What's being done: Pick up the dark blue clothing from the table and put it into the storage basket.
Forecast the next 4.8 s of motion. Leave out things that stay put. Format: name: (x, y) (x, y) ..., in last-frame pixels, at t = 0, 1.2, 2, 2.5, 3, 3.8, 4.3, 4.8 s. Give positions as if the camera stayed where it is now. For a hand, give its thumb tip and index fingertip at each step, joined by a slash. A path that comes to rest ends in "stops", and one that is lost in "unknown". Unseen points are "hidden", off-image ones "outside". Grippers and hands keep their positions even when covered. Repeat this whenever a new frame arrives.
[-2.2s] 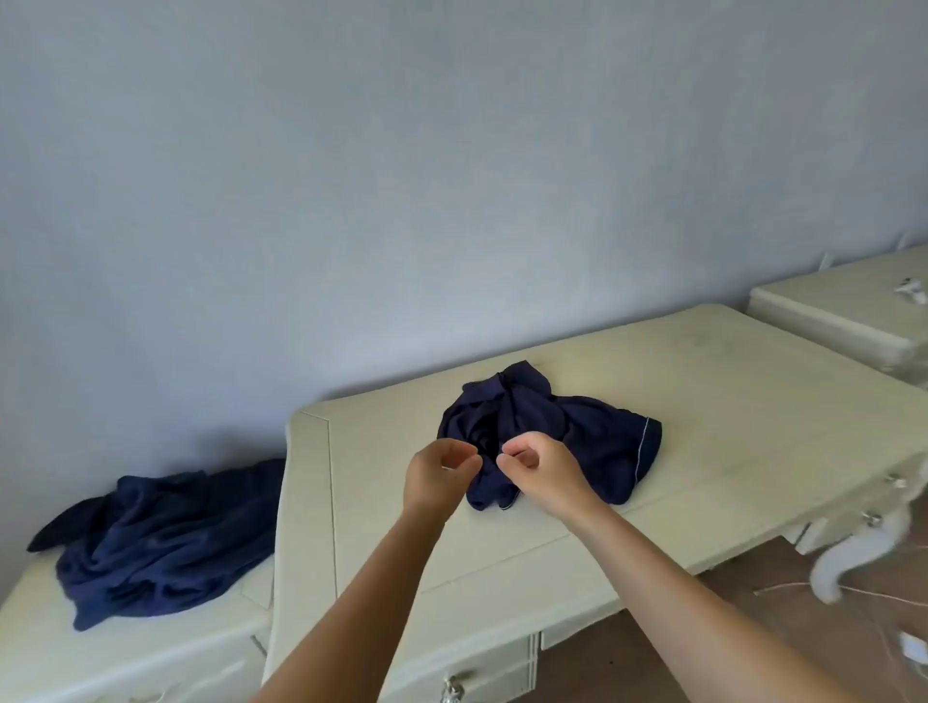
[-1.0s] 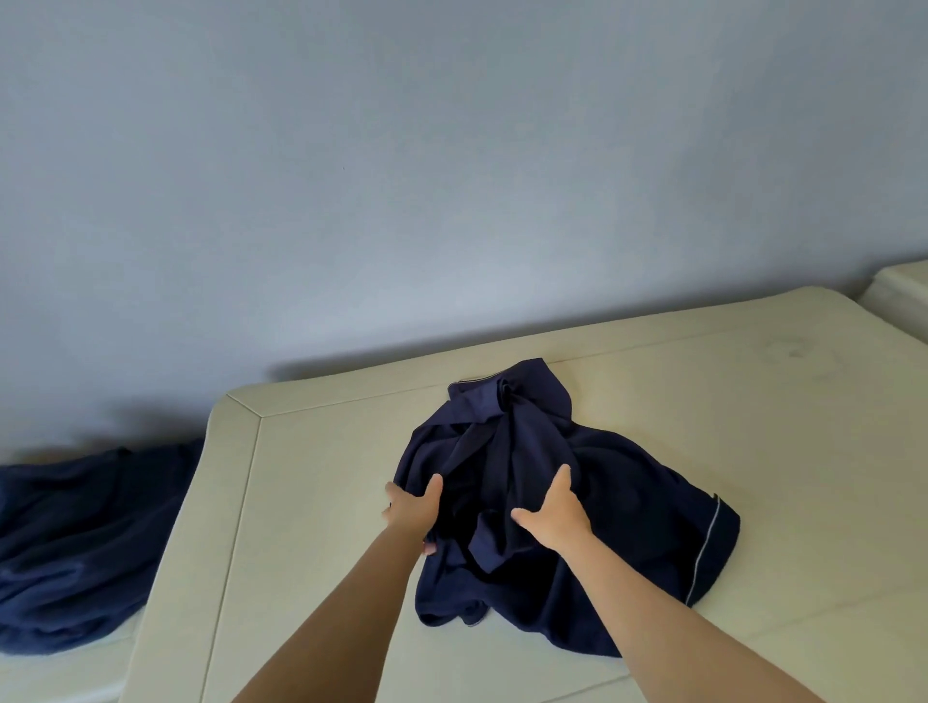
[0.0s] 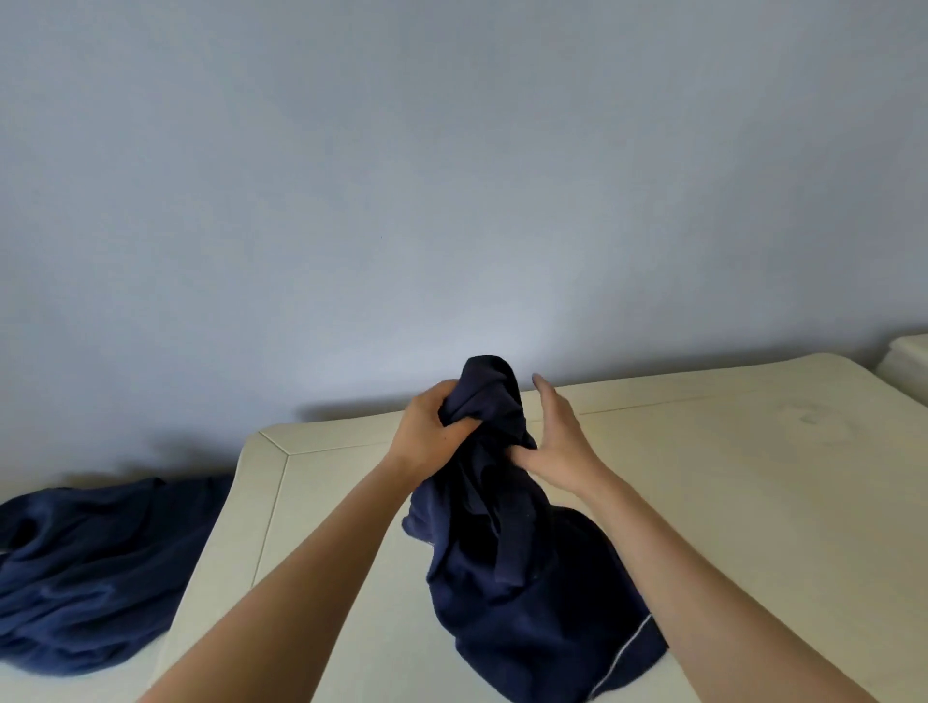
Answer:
navy shirt with white piping: (519, 536) (288, 474) (196, 555) outside outside hidden hidden hidden
left hand: (472, 417)/(478, 408) (172, 364)/(196, 372) (77, 410)/(46, 309) outside outside unknown
right hand: (509, 450)/(535, 379) (366, 320)/(387, 321) (224, 571)/(263, 434) unknown

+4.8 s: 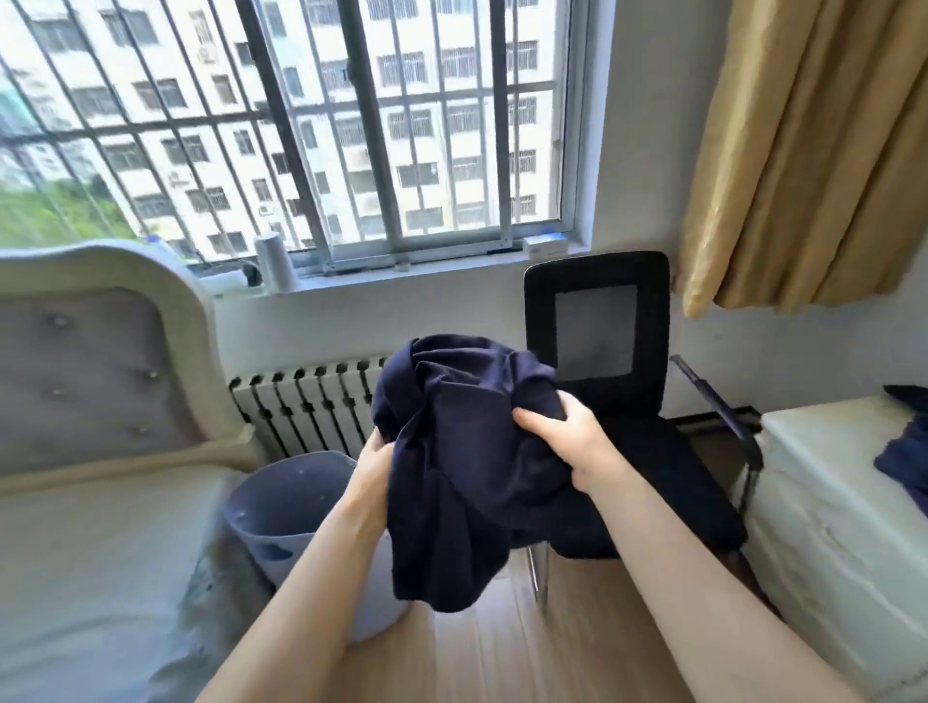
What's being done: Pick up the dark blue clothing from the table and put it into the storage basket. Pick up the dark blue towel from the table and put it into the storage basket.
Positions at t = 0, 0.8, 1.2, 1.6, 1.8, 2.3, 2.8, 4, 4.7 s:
navy shirt with white piping: (471, 461) (310, 422) (302, 436) (299, 460) (298, 471) (296, 490) (310, 509) hidden hidden
left hand: (414, 429)/(422, 413) (284, 415)/(276, 405) (276, 432)/(275, 425) (277, 455)/(278, 448) (274, 467)/(275, 460) (272, 486)/(270, 478) (287, 477)/(285, 473) (601, 303)/(600, 300) (927, 340)/outside
right hand: (509, 407)/(522, 395) (332, 399)/(339, 394) (320, 414)/(328, 409) (319, 443)/(325, 437) (316, 454)/(322, 446) (314, 477)/(317, 465) (320, 478)/(331, 477) (597, 318)/(598, 319) (916, 359)/(907, 357)

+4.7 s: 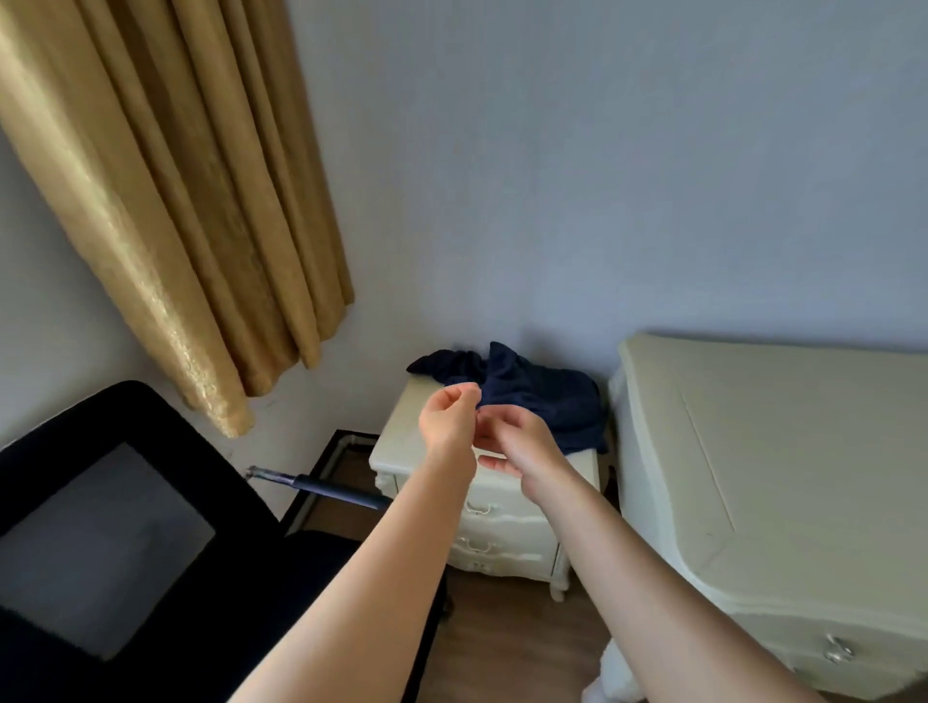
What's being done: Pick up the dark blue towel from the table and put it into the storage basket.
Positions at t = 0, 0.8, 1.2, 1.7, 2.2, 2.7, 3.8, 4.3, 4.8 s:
dark blue fleece garment: (529, 394) (529, 394) (529, 394) (529, 394) (522, 394) (535, 316) (536, 316) (555, 313) (568, 390)
left hand: (474, 396)/(477, 391) (499, 360)/(499, 359) (503, 375)/(494, 372) (498, 391)/(474, 377) (494, 365)/(487, 362) (517, 304)/(484, 263) (508, 85)/(517, 112) (501, 38)/(486, 52) (495, 50)/(497, 127)
right hand: (483, 420)/(471, 416) (500, 369)/(496, 370) (504, 381)/(510, 385) (504, 412)/(534, 386) (533, 361)/(526, 363) (568, 252)/(560, 247) (578, 155)/(636, 129) (641, 120)/(628, 136) (764, 14)/(717, 36)

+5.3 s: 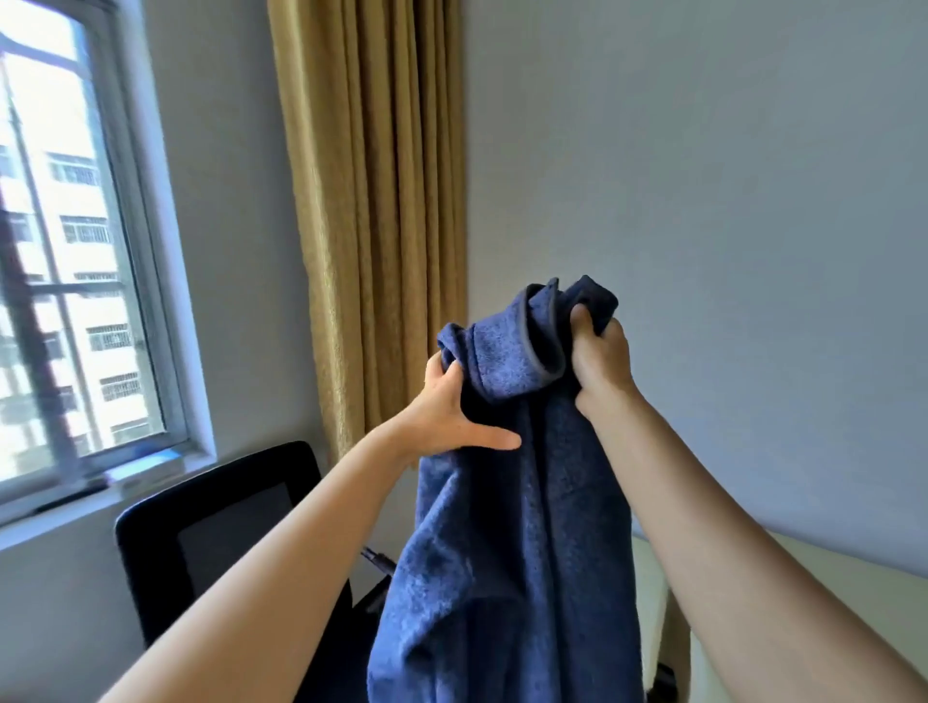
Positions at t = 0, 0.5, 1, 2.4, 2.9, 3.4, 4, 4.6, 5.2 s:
dark blue fleece garment: (515, 500) (426, 492) (327, 476) (112, 577) (65, 517) outside outside hidden outside
left hand: (521, 438)/(485, 349) (404, 368)/(376, 346) (308, 304)/(338, 309) (70, 467)/(1, 431) outside outside outside unknown
right hand: (575, 305)/(568, 311) (417, 353)/(425, 328) (298, 540)/(379, 429) (37, 408)/(114, 382) (24, 600)/(194, 542) (87, 551)/(59, 536) outside unknown

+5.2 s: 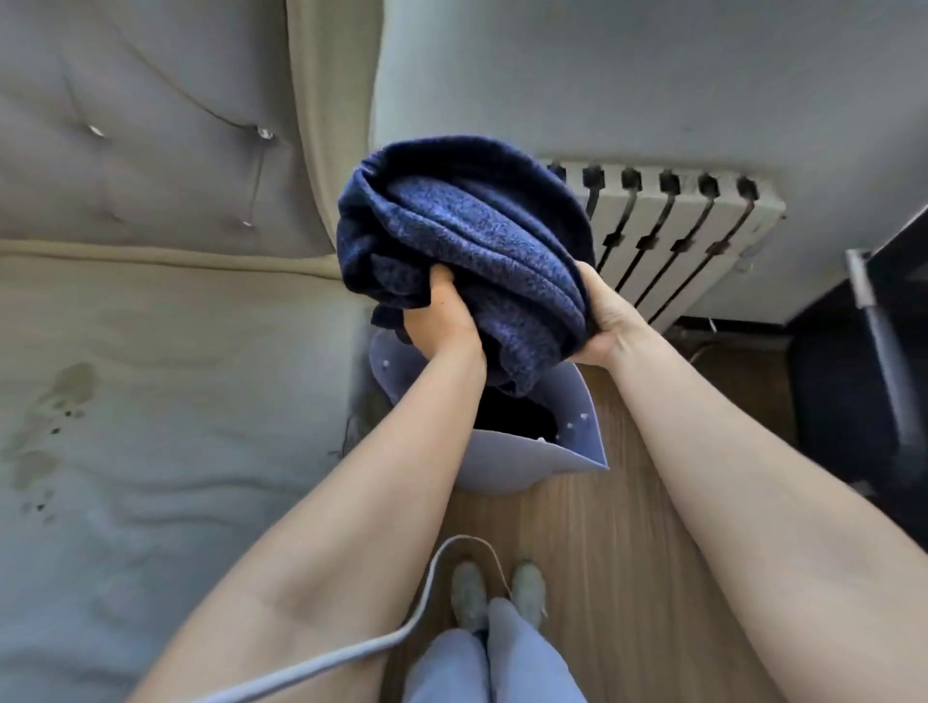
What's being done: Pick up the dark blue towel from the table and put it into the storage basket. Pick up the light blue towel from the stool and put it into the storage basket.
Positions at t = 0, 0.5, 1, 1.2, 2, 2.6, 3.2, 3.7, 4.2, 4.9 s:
dark blue fleece garment: (467, 254) (466, 333) (522, 408) (522, 408) (522, 408) hidden hidden hidden hidden hidden
left hand: (445, 266)/(436, 282) (451, 350)/(443, 358) (461, 361)/(446, 381) (473, 344)/(465, 346) (730, 45)/(749, 29) unknown
right hand: (541, 255)/(512, 281) (513, 335)/(501, 345) (513, 362)/(516, 371) (507, 350)/(512, 351) (767, 89)/(766, 71) unknown

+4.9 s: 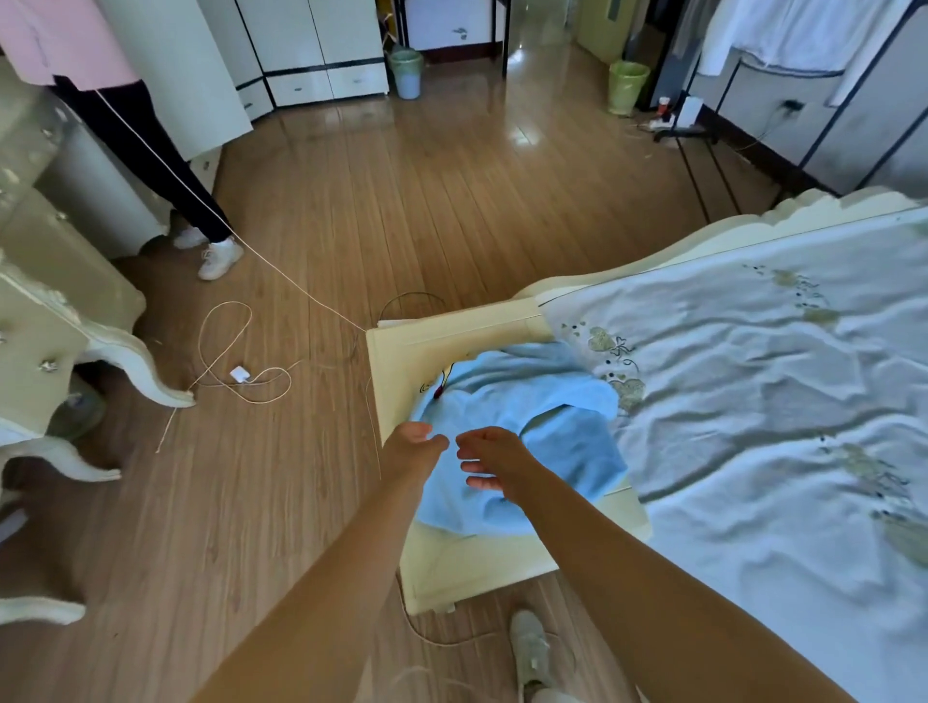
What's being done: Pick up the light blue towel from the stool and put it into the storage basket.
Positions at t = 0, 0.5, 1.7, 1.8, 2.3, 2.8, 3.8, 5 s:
light blue fleece garment: (519, 435) (519, 435) (531, 324) (535, 299) (478, 329) (183, 424) (224, 487) outside
left hand: (445, 438)/(430, 425) (440, 423)/(400, 409) (487, 270)/(487, 242) (494, 271)/(467, 223) (393, 168)/(359, 165) outside unknown
right hand: (458, 439)/(457, 442) (480, 402)/(484, 406) (539, 214)/(522, 216) (538, 151)/(530, 163) outside unknown

